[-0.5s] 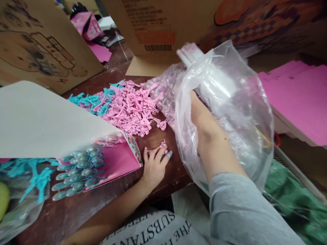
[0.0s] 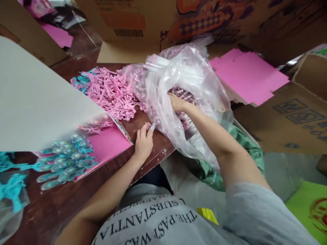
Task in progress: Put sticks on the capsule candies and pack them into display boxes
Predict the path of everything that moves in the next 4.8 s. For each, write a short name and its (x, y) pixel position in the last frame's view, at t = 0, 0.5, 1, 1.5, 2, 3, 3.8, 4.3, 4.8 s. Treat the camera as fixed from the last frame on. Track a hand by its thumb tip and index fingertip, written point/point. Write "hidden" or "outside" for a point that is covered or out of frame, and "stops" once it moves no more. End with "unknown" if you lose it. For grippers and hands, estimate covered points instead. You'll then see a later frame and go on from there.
pair of pink candy sticks: (148, 127) (143, 137) (136, 151) (133, 160) (141, 159) (113, 168) (92, 171) (95, 135) (78, 139)
left hand: (148, 135)/(153, 126) (164, 128)/(170, 122) (138, 158)/(142, 149) (129, 165)/(135, 168) (130, 164)/(137, 156) (115, 172)/(118, 168) (93, 178)/(95, 174) (81, 151)/(88, 143) (80, 157)/(92, 159)
right hand: (161, 108)/(156, 102) (185, 114)/(177, 111) (145, 149)/(134, 146) (143, 162)/(126, 162) (145, 149)/(144, 145) (116, 174)/(113, 169) (79, 184)/(75, 156) (98, 141)/(95, 133) (76, 165)/(42, 132)

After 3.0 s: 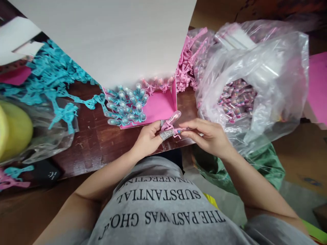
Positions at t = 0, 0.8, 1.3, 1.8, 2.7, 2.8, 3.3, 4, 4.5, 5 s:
pair of pink candy sticks: (171, 127) (169, 120) (161, 89) (171, 83) (149, 87) (150, 87) (148, 90) (152, 90) stops
left hand: (174, 131)/(173, 129) (165, 127)/(164, 124) (147, 100)/(150, 95) (159, 103)/(160, 111) (139, 103)/(142, 102) (139, 103)/(143, 101) (140, 101)/(146, 93) (198, 76)/(198, 70) (189, 86)/(195, 81) (193, 78)/(195, 72)
right hand: (182, 133)/(178, 127) (180, 124)/(164, 98) (168, 96)/(166, 86) (189, 104)/(187, 49) (153, 95)/(154, 94) (152, 96)/(154, 94) (152, 90)/(151, 93) (234, 106)/(229, 102) (242, 107)/(244, 99) (236, 111)/(240, 108)

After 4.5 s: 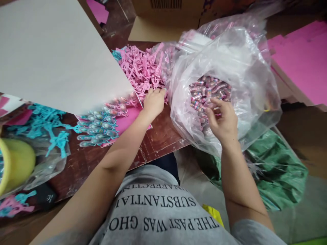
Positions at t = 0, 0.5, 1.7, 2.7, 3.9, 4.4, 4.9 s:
pink stick with capsule candy: hidden hidden (160, 144) (153, 156) (134, 141) (137, 141) (137, 141)
left hand: (156, 97)/(163, 92) (158, 90)/(162, 84) (151, 145)/(159, 142) (142, 157)/(148, 157) (139, 151)/(140, 147) (139, 154)/(141, 150) (135, 150)/(137, 142)
right hand: (206, 109)/(208, 100) (192, 116)/(200, 111) (160, 145)/(163, 144) (155, 159)/(153, 154) (202, 123)/(205, 113) (141, 153)/(139, 148) (135, 148)/(143, 148)

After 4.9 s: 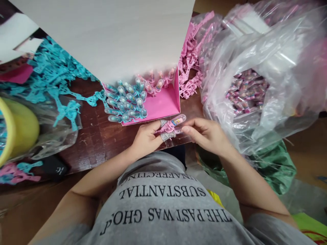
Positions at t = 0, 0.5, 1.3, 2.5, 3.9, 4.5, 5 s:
pink stick with capsule candy: (173, 123) (162, 123) (171, 90) (159, 93) (163, 94) stops
pink stick with capsule candy: (175, 133) (171, 129) (164, 108) hidden (163, 110) stops
pair of pink candy sticks: hidden hidden hidden hidden (211, 101) (206, 126) (193, 121)
left hand: (173, 132)/(174, 124) (168, 134)/(166, 125) (158, 110)/(154, 101) (147, 97)/(148, 98) (202, 106)/(210, 104) (194, 127)/(206, 129) (198, 131)/(199, 129)
right hand: (181, 130)/(182, 132) (176, 135)/(172, 124) (173, 98)/(174, 90) (157, 99)/(155, 92) (248, 112)/(251, 101) (220, 130)/(217, 121) (242, 108)/(238, 104)

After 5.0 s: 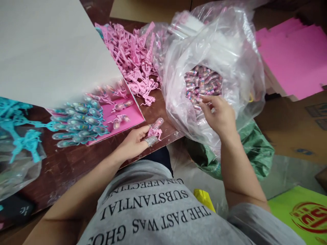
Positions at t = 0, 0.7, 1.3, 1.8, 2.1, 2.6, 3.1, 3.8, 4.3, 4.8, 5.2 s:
pink stick with capsule candy: (121, 106) (121, 106) (121, 106) (121, 106) (117, 108) (115, 106) (113, 106) (122, 107) (112, 101) (119, 95) (115, 106)
pair of pink candy sticks: (155, 129) (152, 136) (141, 142) (143, 142) (134, 146) (130, 148) stops
left hand: (159, 138)/(162, 135) (157, 145)/(153, 139) (145, 151)/(145, 147) (137, 148)/(139, 138) (129, 153)/(129, 146) (94, 127)/(99, 119) (97, 116)/(106, 108) (95, 115)/(104, 111) (99, 116)/(105, 111) (95, 112)/(107, 110) (96, 116)/(99, 117)
right hand: (194, 108)/(193, 104) (171, 135)/(165, 125) (151, 148)/(145, 145) (138, 115)/(137, 109) (120, 109)/(118, 105) (115, 105)/(120, 102) (113, 107)/(116, 105) (121, 109)/(122, 103) (105, 103)/(109, 98) (113, 95)/(115, 84) (119, 111)/(115, 101)

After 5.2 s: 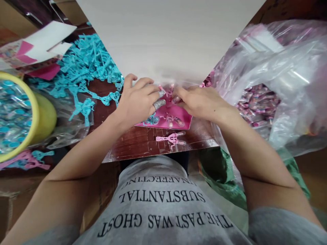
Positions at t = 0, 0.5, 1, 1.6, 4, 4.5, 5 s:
pink stick with capsule candy: (174, 120) (174, 120) (171, 116) (175, 99) (172, 110) stops
pair of pink candy sticks: (172, 139) (172, 139) (172, 139) (172, 139) (165, 143) (168, 147) (170, 138)
black phone: hidden hidden hidden hidden (46, 163) (42, 155) (46, 156)
left hand: (159, 102)/(158, 103) (156, 102)/(163, 101) (157, 103)/(165, 101) (157, 103)/(167, 94) (40, 159)/(49, 154) (59, 154)/(43, 159) (96, 148)/(94, 136)
right hand: (176, 102)/(171, 92) (170, 97)/(169, 95) (171, 117)/(170, 114) (178, 103)/(175, 102) (174, 148)/(170, 136) (173, 153)/(170, 142) (183, 143)/(176, 131)

